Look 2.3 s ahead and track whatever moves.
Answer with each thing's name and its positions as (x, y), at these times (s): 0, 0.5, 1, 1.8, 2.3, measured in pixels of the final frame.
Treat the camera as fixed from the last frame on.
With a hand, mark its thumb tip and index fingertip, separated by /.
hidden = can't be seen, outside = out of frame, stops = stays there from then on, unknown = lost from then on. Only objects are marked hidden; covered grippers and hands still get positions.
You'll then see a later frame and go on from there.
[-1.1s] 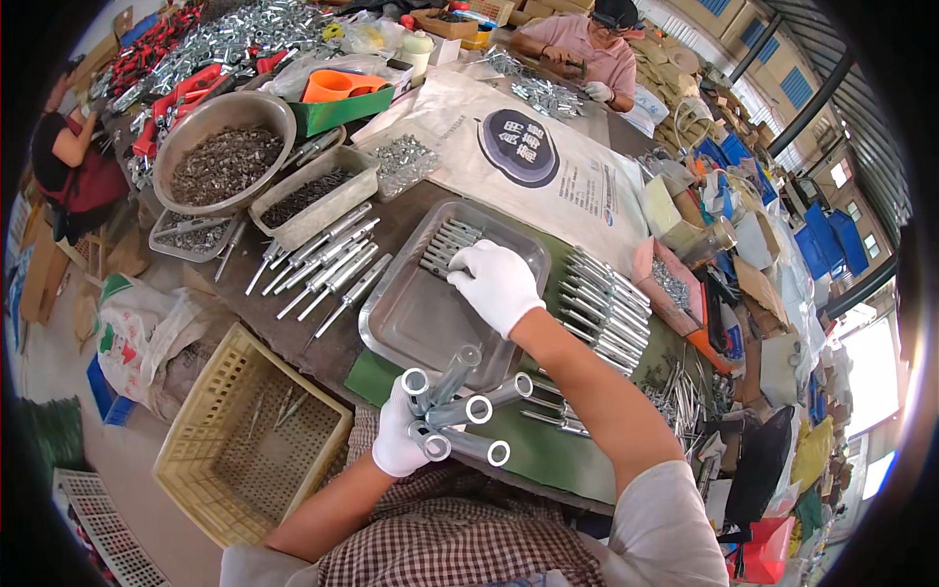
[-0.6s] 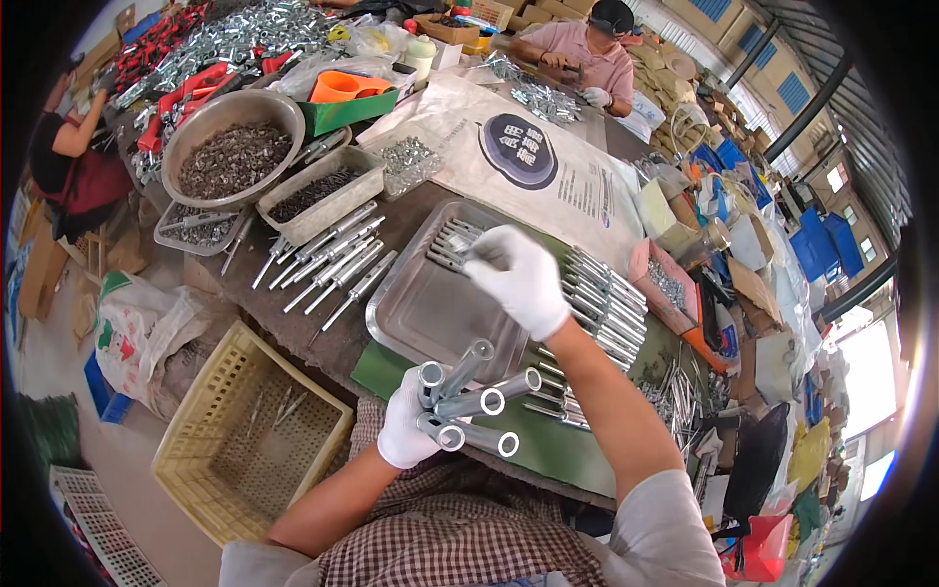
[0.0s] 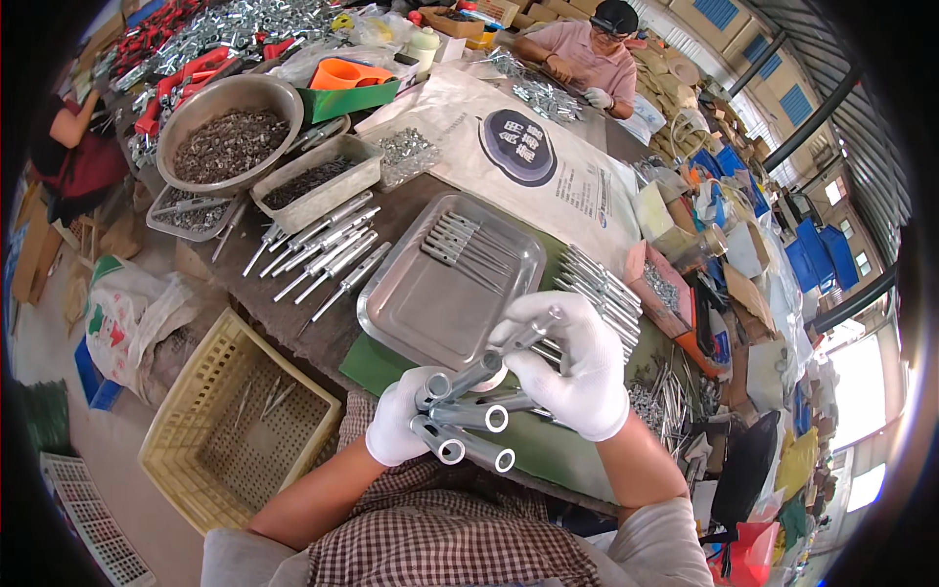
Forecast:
metal plunger with thin rod: (534, 327) (534, 352) (519, 341) (506, 325) (512, 330)
left hand: (464, 439)/(441, 374) (462, 432)/(451, 386) (459, 420)/(455, 391) (463, 427)/(447, 384) (466, 438)/(444, 377)
right hand: (510, 356)/(516, 304) (520, 369)/(520, 338) (501, 380)/(492, 345) (493, 364)/(473, 330) (498, 371)/(478, 328)

